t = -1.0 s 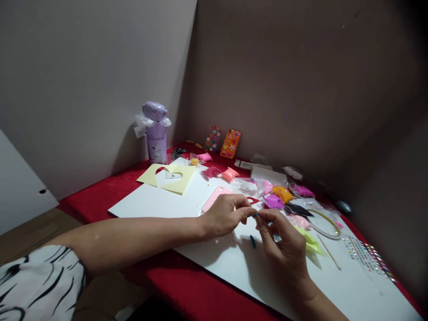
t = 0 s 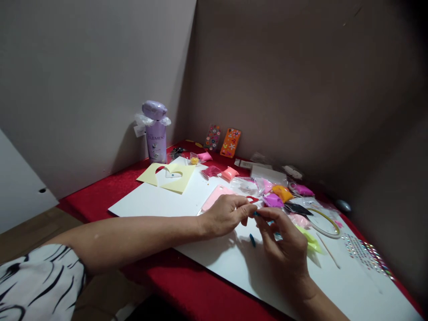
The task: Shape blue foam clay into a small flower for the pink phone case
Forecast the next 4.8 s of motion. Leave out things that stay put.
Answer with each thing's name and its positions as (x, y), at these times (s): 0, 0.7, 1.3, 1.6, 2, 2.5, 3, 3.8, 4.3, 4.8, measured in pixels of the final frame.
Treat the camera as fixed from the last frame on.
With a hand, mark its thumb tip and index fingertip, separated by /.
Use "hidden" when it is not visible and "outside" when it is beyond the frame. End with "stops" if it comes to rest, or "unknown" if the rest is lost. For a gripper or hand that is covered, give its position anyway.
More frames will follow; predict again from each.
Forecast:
small blue clay piece: (256, 213) (256, 213) (258, 213) (259, 213) (261, 213) (263, 211) (258, 219) (250, 232) (250, 232) (247, 223)
blue clay strip: (253, 240) (253, 240) (253, 240) (253, 240) (253, 240) (253, 240) (253, 240) (253, 240) (253, 240) (244, 229)
left hand: (258, 205)/(250, 223) (258, 208)/(252, 219) (260, 209)/(254, 221) (257, 209)/(253, 220) (257, 205)/(254, 215) (256, 214)/(256, 209) (258, 210)/(253, 213) (257, 208)/(252, 215) (250, 204)/(255, 207) (253, 204)/(251, 205)
right hand: (260, 218)/(257, 214) (258, 220)/(255, 214) (258, 219)/(254, 214) (257, 220)/(254, 215) (264, 214)/(264, 214) (264, 213)/(263, 208) (266, 215)/(258, 207) (266, 210)/(265, 209) (257, 223)/(262, 232) (253, 222)/(259, 230)

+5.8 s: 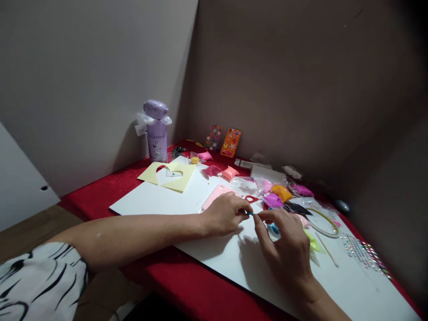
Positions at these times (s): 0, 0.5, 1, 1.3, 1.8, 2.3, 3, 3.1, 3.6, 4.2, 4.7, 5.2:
small blue clay piece: (251, 214) (259, 211) stops
left hand: (249, 216)/(253, 216) (253, 214)/(256, 215) (255, 215)/(260, 212) (253, 211)/(257, 212) (254, 211)/(257, 214) (256, 210)/(255, 218) stops
right hand: (258, 218)/(260, 221) (264, 216)/(266, 212) (261, 216)/(263, 212) (262, 216)/(262, 210) stops

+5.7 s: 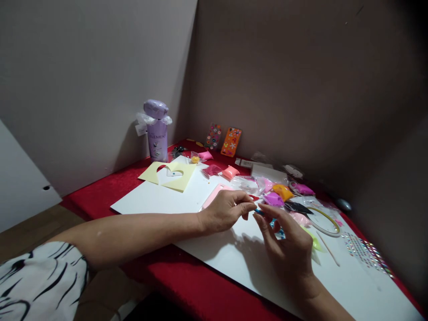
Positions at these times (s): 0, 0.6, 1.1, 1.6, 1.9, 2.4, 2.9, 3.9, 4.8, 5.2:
left hand: (257, 205)/(255, 214) (256, 207)/(256, 213) (256, 208)/(259, 207) (256, 208)/(257, 212) (256, 209)/(258, 211) (257, 210)/(258, 214) (259, 209)/(257, 212) (259, 206)/(257, 213) (255, 199)/(251, 205) (260, 197)/(249, 208)
right hand: (259, 217)/(259, 207) (261, 215)/(260, 210) (261, 216)/(261, 211) (261, 216)/(261, 212) (260, 215)/(260, 211) (262, 217)/(261, 212) (261, 216)/(262, 210) (261, 217)/(260, 212) (254, 219)/(254, 222) (252, 219)/(253, 223)

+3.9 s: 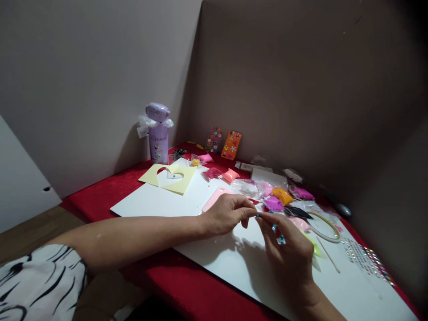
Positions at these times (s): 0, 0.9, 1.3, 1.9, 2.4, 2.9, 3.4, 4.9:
left hand: (260, 211)/(258, 218) (256, 203)/(252, 210) (260, 202)/(250, 213) (259, 210)/(253, 207) (265, 209)/(253, 217) (265, 211)/(254, 218) (265, 213)/(255, 220) (262, 209)/(253, 219)
right hand: (261, 221)/(260, 216) (255, 223)/(254, 227) (252, 224)/(253, 227) (262, 219)/(261, 215) (259, 223)/(257, 215) (262, 222)/(260, 220) (261, 221)/(261, 220) (260, 222)/(258, 217)

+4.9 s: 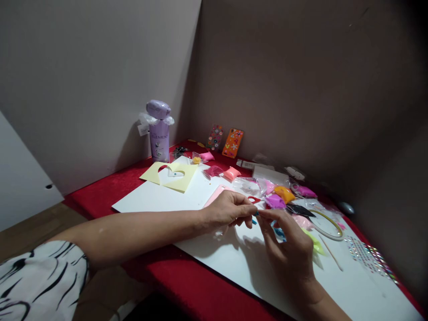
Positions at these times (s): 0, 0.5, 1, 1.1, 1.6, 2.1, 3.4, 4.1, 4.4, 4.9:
right hand: (262, 219)/(260, 215) (260, 220)/(258, 213) (262, 220)/(260, 217) (263, 220)/(261, 217) (261, 218)/(262, 219) (262, 218)/(260, 219) (258, 219)/(256, 222) stops

